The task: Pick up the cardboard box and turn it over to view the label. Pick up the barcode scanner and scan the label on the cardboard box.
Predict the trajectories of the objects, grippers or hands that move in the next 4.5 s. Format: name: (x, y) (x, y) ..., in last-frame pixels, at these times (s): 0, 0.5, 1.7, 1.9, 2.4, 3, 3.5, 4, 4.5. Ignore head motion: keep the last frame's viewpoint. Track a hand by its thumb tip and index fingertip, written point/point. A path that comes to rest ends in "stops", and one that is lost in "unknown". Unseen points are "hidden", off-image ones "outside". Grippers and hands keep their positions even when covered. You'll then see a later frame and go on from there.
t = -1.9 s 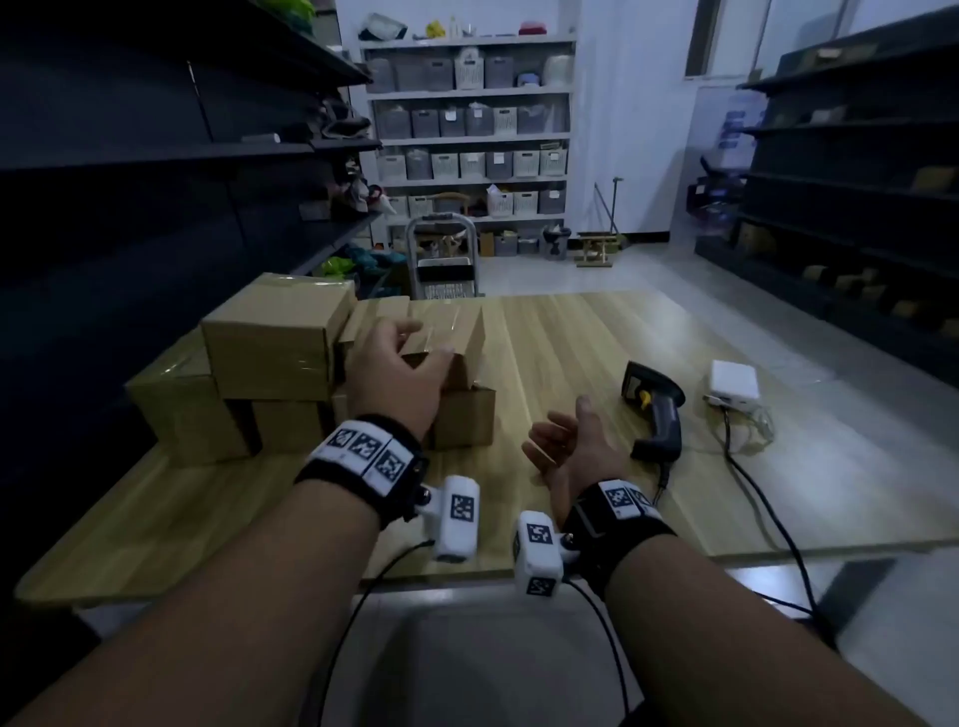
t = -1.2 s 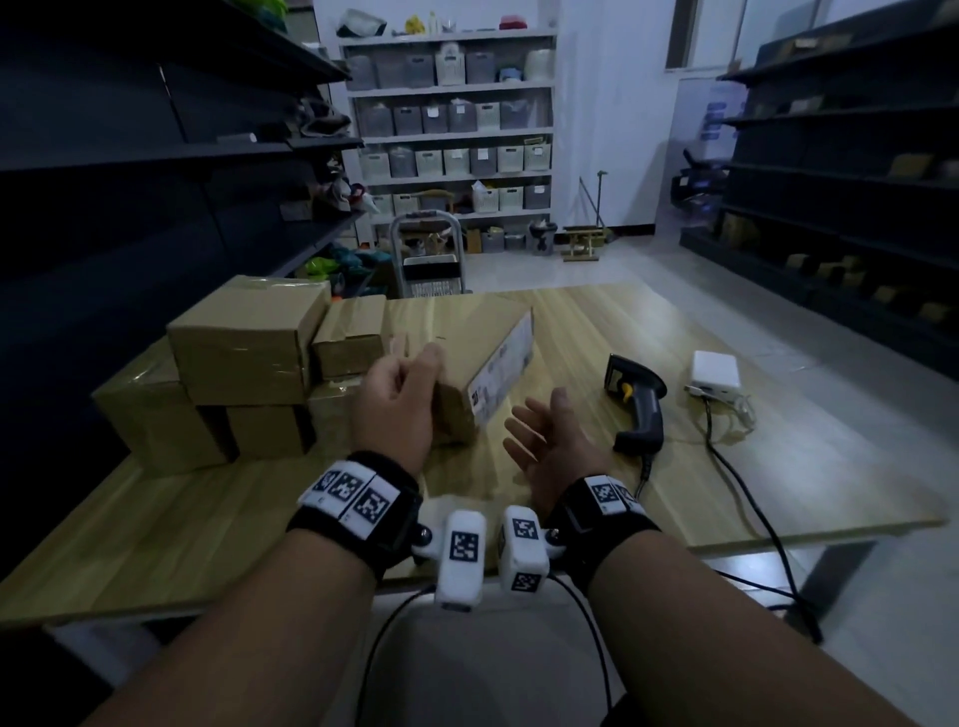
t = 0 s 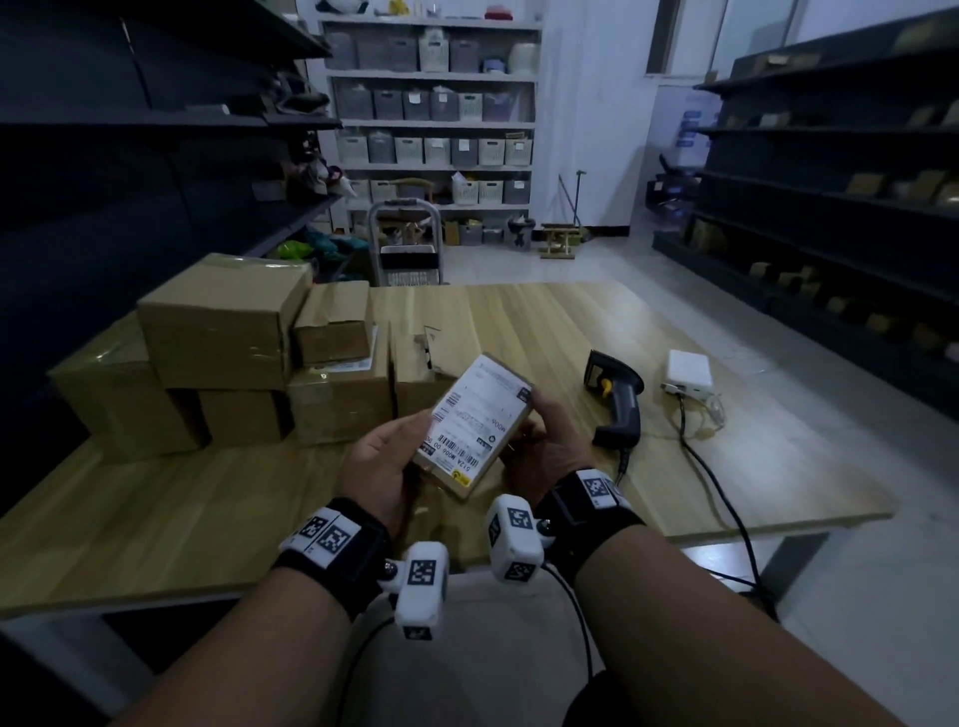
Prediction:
small cardboard box with white label: (474, 424) (470, 413) (443, 416) (444, 417) (448, 419) (437, 405) stops
black barcode scanner: (616, 397) (616, 397) (601, 372) (609, 382) (587, 367) (555, 338) (546, 357) (542, 364) (564, 351)
left hand: (440, 411)/(442, 418) (422, 426)/(408, 409) (419, 419)/(418, 405) (426, 411)/(424, 402) (428, 414)/(417, 401) (422, 414)/(417, 399) (419, 406)/(401, 398) stops
right hand: (521, 387)/(514, 415) (533, 389)/(488, 406) (585, 364)/(602, 383) (602, 389)/(628, 403) (585, 391)/(599, 399) (537, 346)/(532, 344) (520, 373)/(525, 378) (520, 385)/(529, 396) (529, 355)/(537, 367)

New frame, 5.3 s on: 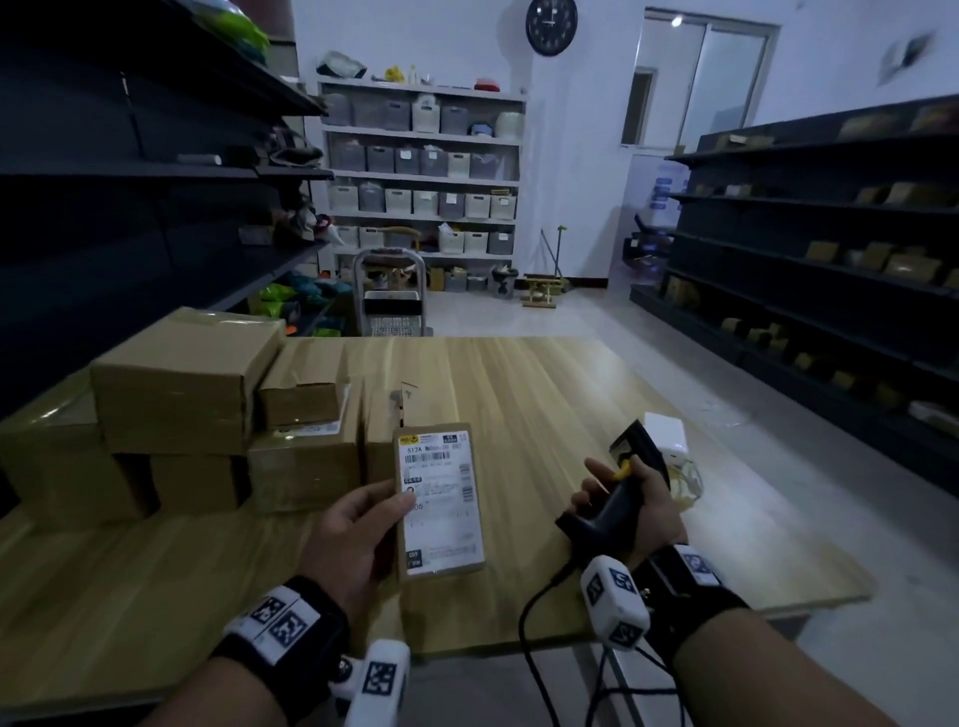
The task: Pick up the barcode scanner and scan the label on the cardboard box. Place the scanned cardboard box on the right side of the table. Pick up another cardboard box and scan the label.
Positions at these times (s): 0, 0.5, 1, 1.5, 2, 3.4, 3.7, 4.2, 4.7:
small cardboard box with white label: (439, 502) (516, 461) (549, 458) (555, 449) stops
black barcode scanner: (620, 493) (627, 492) (627, 491) (623, 492) (622, 490) (611, 488) (612, 495) (578, 399) (563, 401)
small cardboard box with loose tape: (405, 414) (405, 414) (405, 414) (405, 414) (425, 416) (483, 455) (474, 451) (461, 439) (456, 435)
left hand: (413, 501)/(409, 488) (501, 443)/(494, 469) (535, 432)/(523, 469) (535, 411)/(526, 415) (490, 440)/(456, 421) (465, 487)/(447, 437) (461, 483)/(434, 435) (463, 472)/(406, 424) (464, 465)/(403, 421)
right hand: (625, 455)/(586, 471) (634, 458)/(598, 474) (628, 455)/(598, 470) (621, 455)/(591, 467) (618, 453)/(587, 465) (605, 455)/(571, 467) (609, 456)/(581, 471) (545, 392)/(560, 409) (530, 401)/(549, 421)

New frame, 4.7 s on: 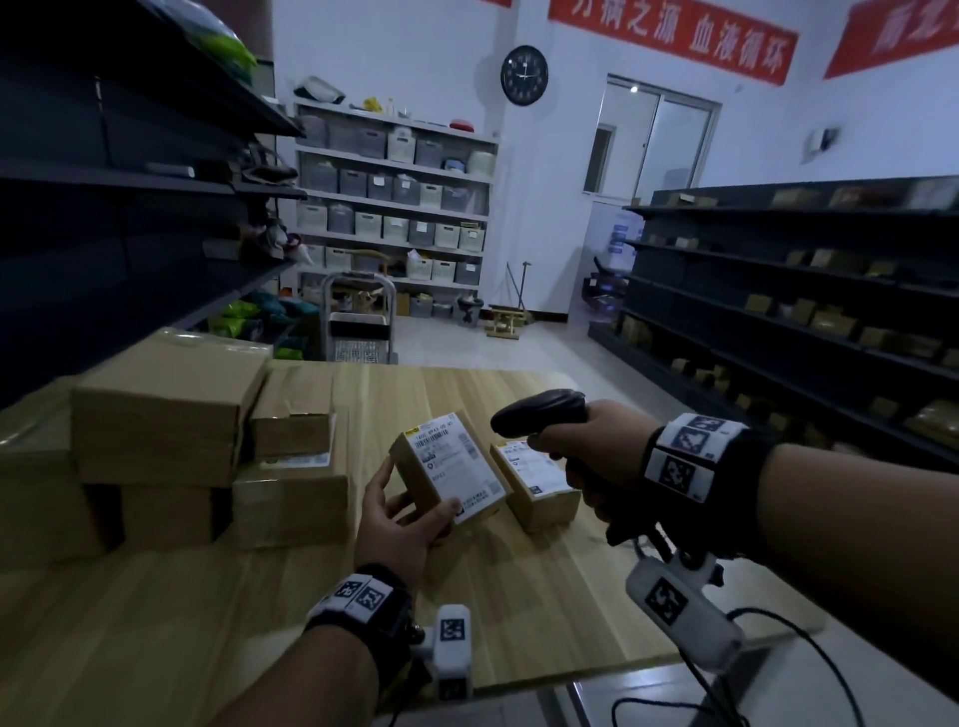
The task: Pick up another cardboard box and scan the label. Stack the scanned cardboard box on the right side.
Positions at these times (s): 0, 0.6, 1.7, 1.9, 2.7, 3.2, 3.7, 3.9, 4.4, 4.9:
black barcode scanner: (563, 442) (583, 452) (613, 480) (621, 509) (637, 525) stops
small cardboard box with loose tape: (450, 471) (451, 472) (452, 475) (453, 473) (510, 420) (534, 430) stops
small narrow cardboard box: (294, 409) (294, 409) (294, 409) (294, 409) (294, 409) (294, 409) (294, 409) (294, 409) (323, 386) (353, 393)
left hand: (458, 501)/(394, 454) (457, 501)/(392, 457) (457, 497)/(401, 454) (460, 489)/(407, 457) (511, 422)/(497, 436) (559, 414)/(520, 444) (512, 418)/(486, 446) (492, 402)/(473, 426) (385, 400)/(329, 383) (372, 423)/(363, 407)
right hand: (533, 442)/(549, 461) (553, 455)/(571, 473) (599, 449)/(574, 475) (614, 474)/(583, 498) (643, 490)/(604, 496) (642, 490)/(607, 497) stops

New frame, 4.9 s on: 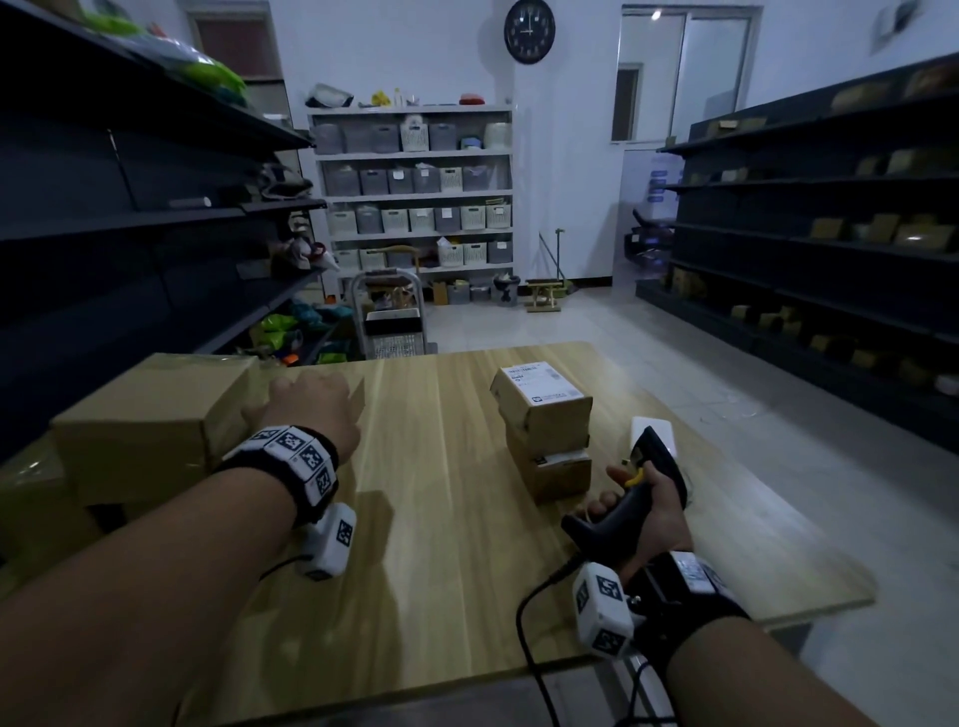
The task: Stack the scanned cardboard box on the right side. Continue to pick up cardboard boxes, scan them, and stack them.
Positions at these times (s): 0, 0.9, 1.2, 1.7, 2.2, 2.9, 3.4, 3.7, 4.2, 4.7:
black barcode scanner: (635, 498) (634, 497) (622, 500) (527, 421) (501, 415) (519, 411) (597, 469) (622, 512) stops
small narrow cardboard box: (330, 393) (412, 471) (413, 471) (415, 462) (417, 462) (418, 462) (439, 464) (447, 470) (474, 461) (497, 464)
left hand: (346, 421)/(339, 405) (370, 466)/(413, 470) (397, 483)/(417, 480) (414, 490)/(413, 475) (415, 493)/(411, 480) (413, 492)/(416, 478) (420, 487)/(412, 475) (424, 488)/(416, 481) (474, 445)/(464, 475) (482, 452)/(476, 480)
right hand: (642, 461)/(607, 475) (638, 459)/(605, 474) (619, 462)/(595, 483) (500, 426)/(510, 436) (471, 423)/(485, 431) (481, 415)/(500, 434) (588, 433)/(579, 472) (617, 479)/(609, 509) (624, 476)/(609, 505) (624, 471)/(608, 502)

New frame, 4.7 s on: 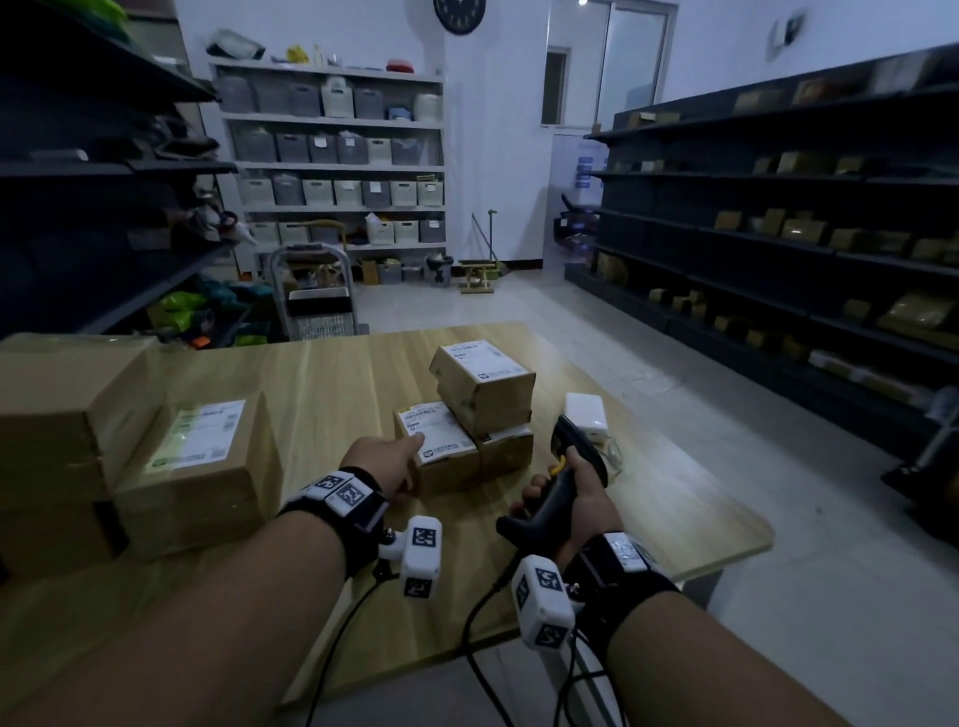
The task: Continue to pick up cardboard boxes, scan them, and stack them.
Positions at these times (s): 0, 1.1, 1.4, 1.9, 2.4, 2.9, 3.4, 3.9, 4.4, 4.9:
black barcode scanner: (560, 486) (552, 488) (546, 487) (530, 492) (381, 453) (357, 416) (355, 390) (381, 392) (461, 475) (506, 485)
medium taped cardboard box with label: (199, 472) (293, 462) (294, 476) (297, 472) (264, 460) (223, 449) (180, 453) (166, 458) (198, 460) (285, 450)
left hand: (422, 434)/(416, 463) (383, 441)/(335, 431) (287, 444)/(255, 452) (273, 462)/(281, 460) (253, 480)/(253, 461) (258, 487)/(217, 458) (244, 494)/(208, 456) (248, 488)/(208, 457) (259, 481)/(232, 457) (285, 454)/(271, 455)
right hand: (563, 446)/(548, 477) (550, 448)/(539, 483) (543, 446)/(535, 484) (516, 456)/(504, 478) (350, 434)/(357, 441) (321, 411)/(330, 406) (323, 409)/(339, 419) (348, 399)/(363, 411) (431, 432)/(431, 465) (510, 445)/(471, 470)

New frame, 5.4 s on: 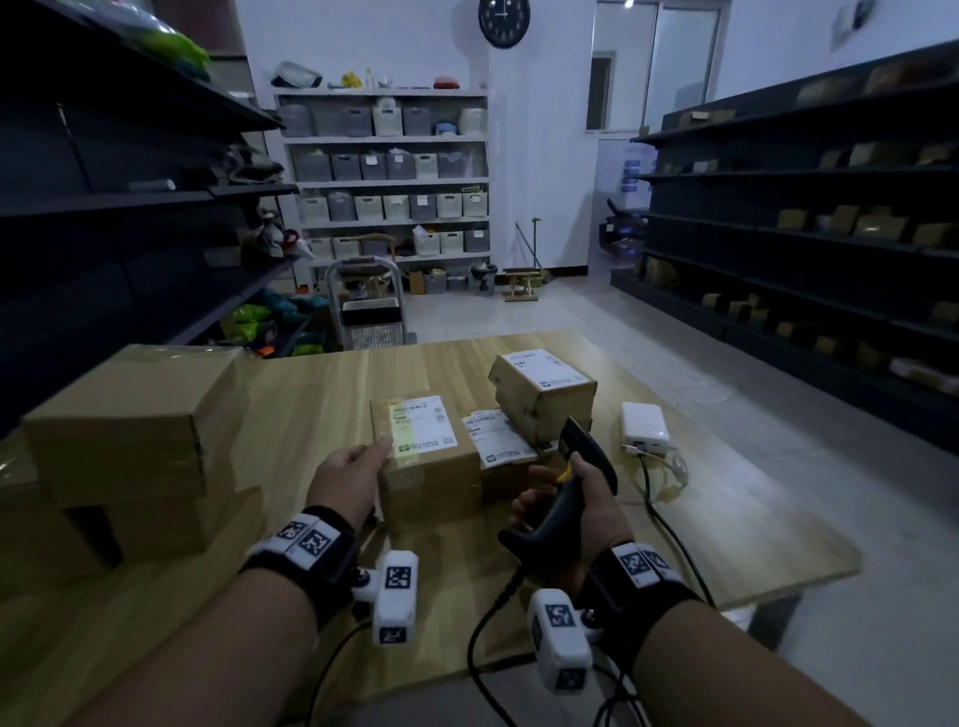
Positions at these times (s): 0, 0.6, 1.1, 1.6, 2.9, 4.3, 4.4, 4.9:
black barcode scanner: (566, 493) (555, 503) (556, 501) (558, 501) (557, 488) (468, 448) (455, 443) (470, 433)
medium taped cardboard box with label: (426, 454) (373, 495) (373, 495) (373, 495) (373, 495) hidden hidden hidden
large flat cardboard box: (136, 423) (145, 414) (160, 416) (325, 389) (458, 478) (375, 447) (368, 447) (364, 450)
left hand: (393, 431)/(384, 447) (247, 395)/(150, 349) (215, 419)/(104, 406) (255, 391)/(262, 425) (390, 510)/(374, 499) (329, 500)/(301, 491) (333, 493)/(301, 490) (323, 503)/(299, 493)
right hand: (566, 451)/(531, 479) (542, 461)/(516, 500) (544, 466)/(519, 498) (550, 465)/(526, 485) (526, 485)/(516, 479) (424, 446)/(434, 462) (411, 444)/(427, 457) (424, 439)/(448, 453)

